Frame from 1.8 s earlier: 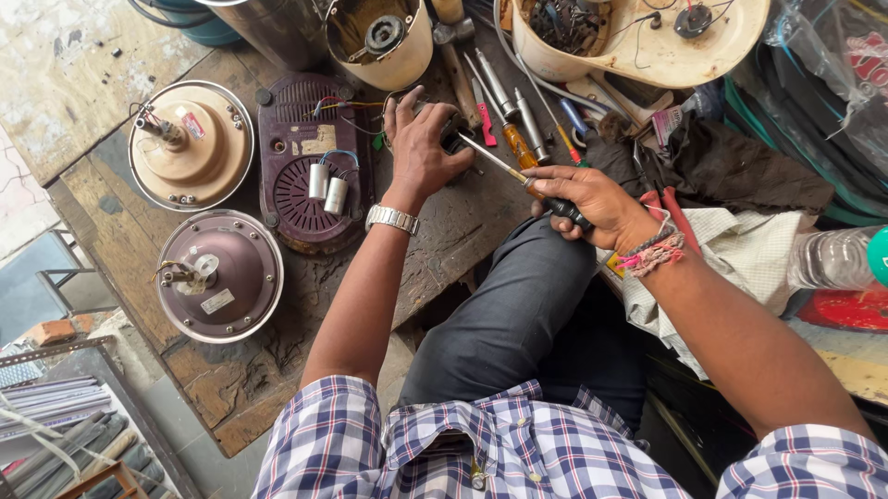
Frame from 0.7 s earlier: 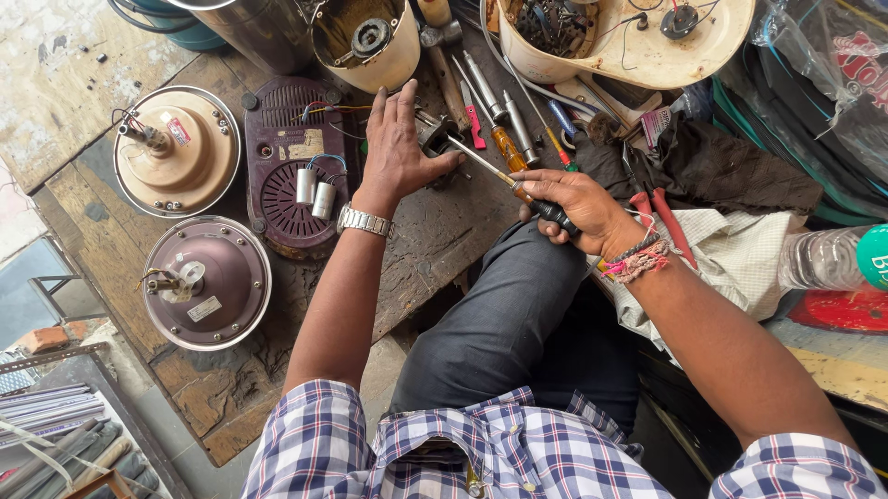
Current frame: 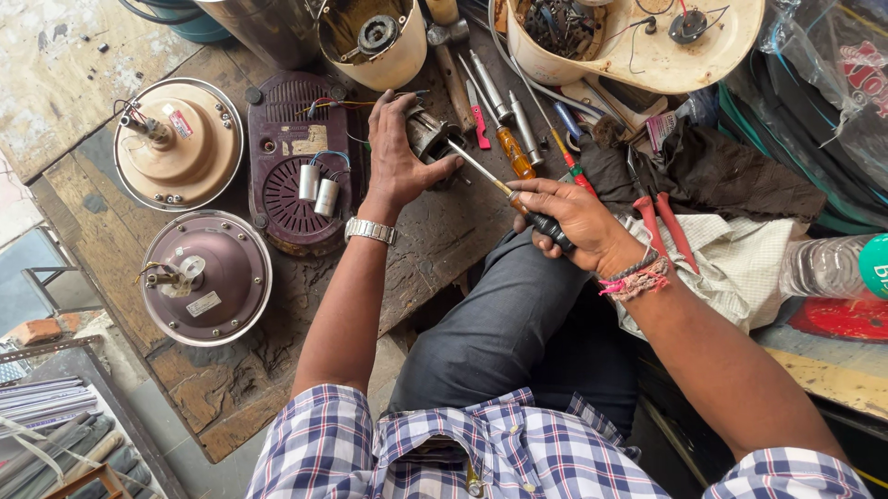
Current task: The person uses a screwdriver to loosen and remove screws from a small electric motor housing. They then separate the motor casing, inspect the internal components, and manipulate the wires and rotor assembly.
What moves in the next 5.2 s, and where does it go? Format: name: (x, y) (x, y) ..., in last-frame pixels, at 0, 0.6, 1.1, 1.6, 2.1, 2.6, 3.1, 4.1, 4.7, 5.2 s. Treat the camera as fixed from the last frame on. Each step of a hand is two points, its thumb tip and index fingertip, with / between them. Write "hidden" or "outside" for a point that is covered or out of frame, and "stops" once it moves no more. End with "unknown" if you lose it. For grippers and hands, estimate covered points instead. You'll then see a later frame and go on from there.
black-handled screwdriver: (513, 197) (517, 192) (521, 181) (520, 183) (518, 181) (519, 180) (515, 176) (519, 180) (561, 135) (572, 152)
oil squeeze bottle with red cap: (441, 8) (441, 8) (441, 8) (441, 8) (441, 8) (441, 8) (441, 8) (441, 8) (441, 8) outside
left hand: (455, 162)/(413, 97) (457, 156)/(427, 105) (457, 153)/(419, 97) (459, 153)/(420, 100) (458, 155)/(426, 108) (458, 156)/(427, 112) (458, 157)/(423, 111) (461, 153)/(419, 97) (459, 153)/(409, 83) (460, 152)/(404, 83)
right hand: (529, 197)/(511, 188) (530, 195)/(518, 182) (541, 183)/(530, 167) (533, 197)/(524, 179) (533, 194)/(524, 177) (532, 194)/(525, 175) (526, 200)/(523, 174) (527, 200)/(528, 167) (561, 155)/(559, 129) (429, 28)/outside

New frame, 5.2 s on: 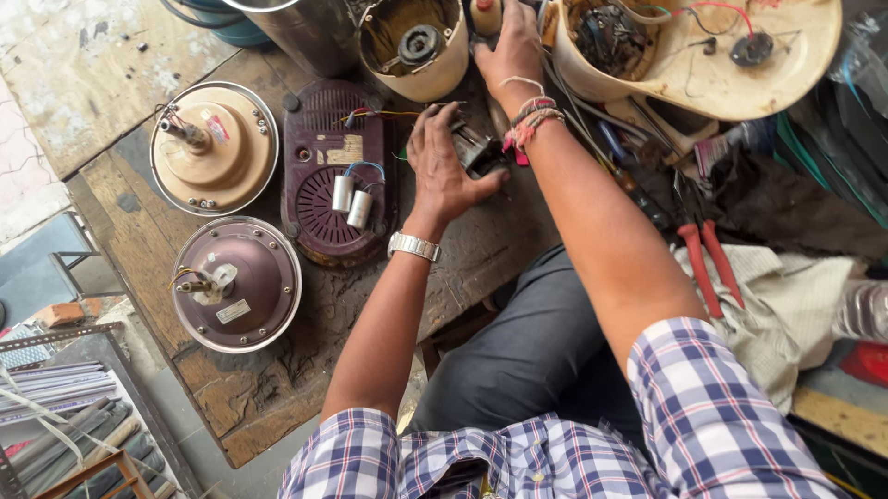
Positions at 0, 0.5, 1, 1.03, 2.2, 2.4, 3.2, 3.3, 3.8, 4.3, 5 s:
oil squeeze bottle with red cap: (486, 14) (472, 20) (530, 105) (531, 109) (504, 138) (508, 137) (500, 142) (514, 131) (585, 113) (598, 123) (583, 125)
right hand: (478, 46)/outside (468, 40)/(487, 2) (507, 115)/(553, 84) (507, 118)/(552, 88) (482, 143)/(518, 111) (486, 143)/(525, 112) (480, 146)/(518, 116) (496, 130)/(537, 107) (565, 122)/(613, 86) (592, 130)/(618, 101) (583, 140)/(605, 108)

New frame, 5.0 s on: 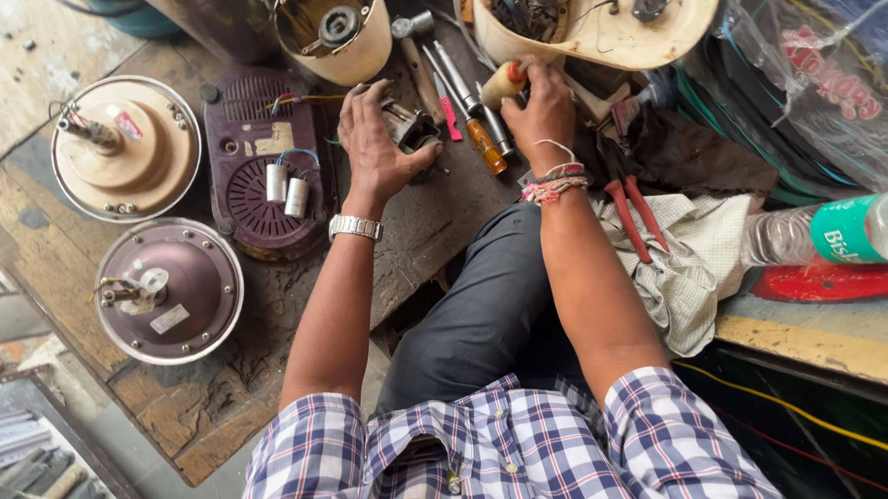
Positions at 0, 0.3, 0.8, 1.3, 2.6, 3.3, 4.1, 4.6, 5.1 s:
black-handled screwdriver: hidden (541, 130) (586, 158) (488, 185) (486, 178) (491, 170) stops
right hand: (509, 102)/(524, 68) (546, 159)/(561, 130) (594, 165)/(602, 142) (495, 197)/(498, 179) (500, 182)/(491, 174) (500, 188)/(494, 162) (513, 176)/(499, 162) (517, 180)/(512, 154) (500, 182)/(500, 146)

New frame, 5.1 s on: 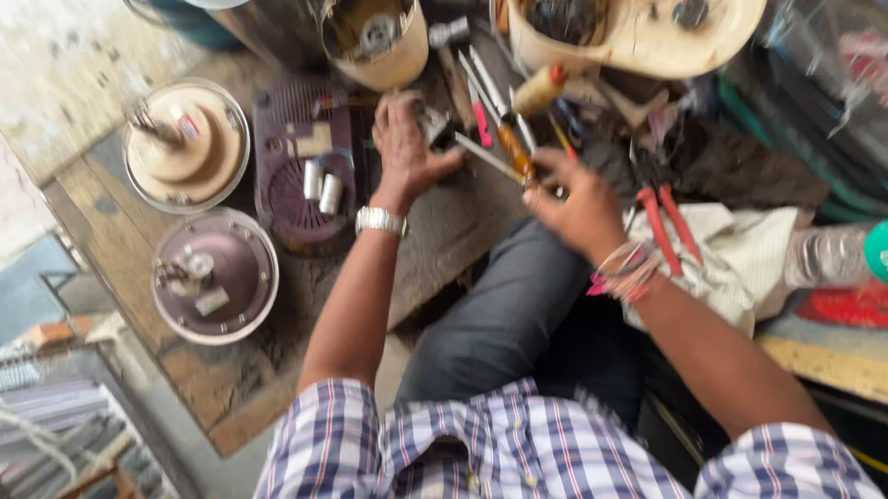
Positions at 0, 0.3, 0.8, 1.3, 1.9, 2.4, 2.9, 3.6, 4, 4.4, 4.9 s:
black-handled screwdriver: (522, 177) (520, 180) (525, 178) (523, 174) (522, 171) (525, 173) (523, 175) (521, 168) (527, 165) (535, 156) (536, 153)
right hand: (528, 186)/(530, 150) (535, 186)/(520, 175) (545, 176)/(527, 171) (538, 176)/(520, 166) (538, 178)/(532, 165) (539, 177)/(529, 162) (533, 179)/(521, 174) (530, 191)/(533, 149) (564, 167)/(597, 137) (589, 158)/(601, 151) (583, 176)/(588, 165)

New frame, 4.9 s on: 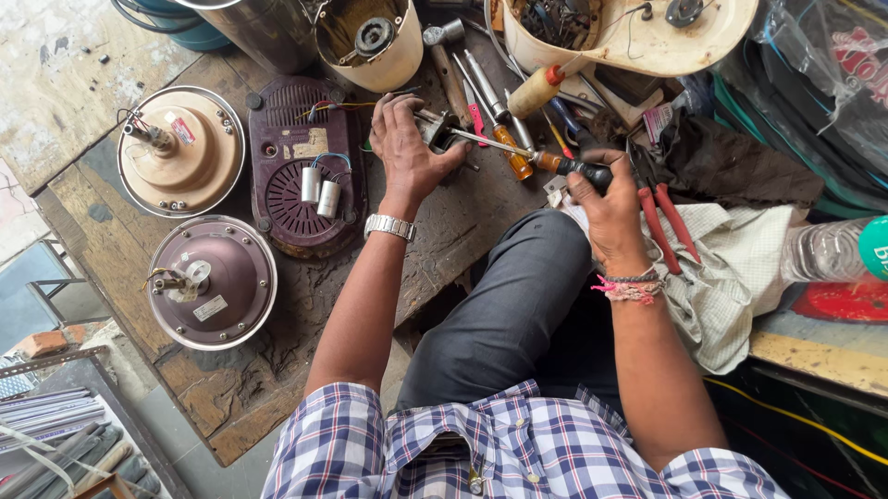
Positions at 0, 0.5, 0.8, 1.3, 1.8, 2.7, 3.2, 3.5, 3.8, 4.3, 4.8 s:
right hand: (578, 176)/(583, 165) (594, 161)/(594, 145) (575, 175)/(586, 157) (574, 178)/(578, 168) (550, 185)/(555, 166) (575, 177)/(567, 176) (573, 175)/(565, 177) (576, 173)/(563, 178) (573, 176)/(562, 178) (550, 190)/(549, 167) (535, 183)/(532, 155)

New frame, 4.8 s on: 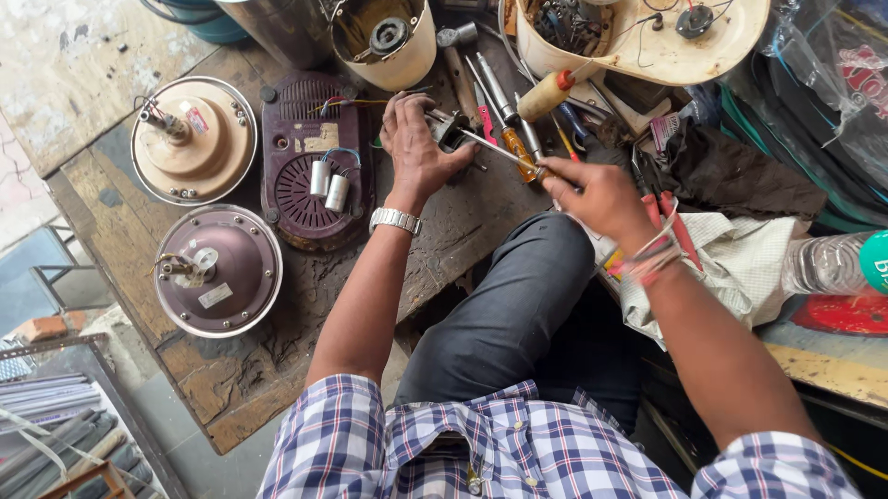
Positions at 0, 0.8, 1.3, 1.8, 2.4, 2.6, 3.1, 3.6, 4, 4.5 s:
right hand: (547, 187)/(545, 159) (542, 183)/(538, 160) (554, 169)/(534, 167) (558, 172)/(551, 155) (547, 179)/(545, 157) (545, 185)/(546, 153) (550, 183)/(551, 149) (545, 180)/(538, 165) (555, 176)/(533, 176) (548, 180)/(536, 170)

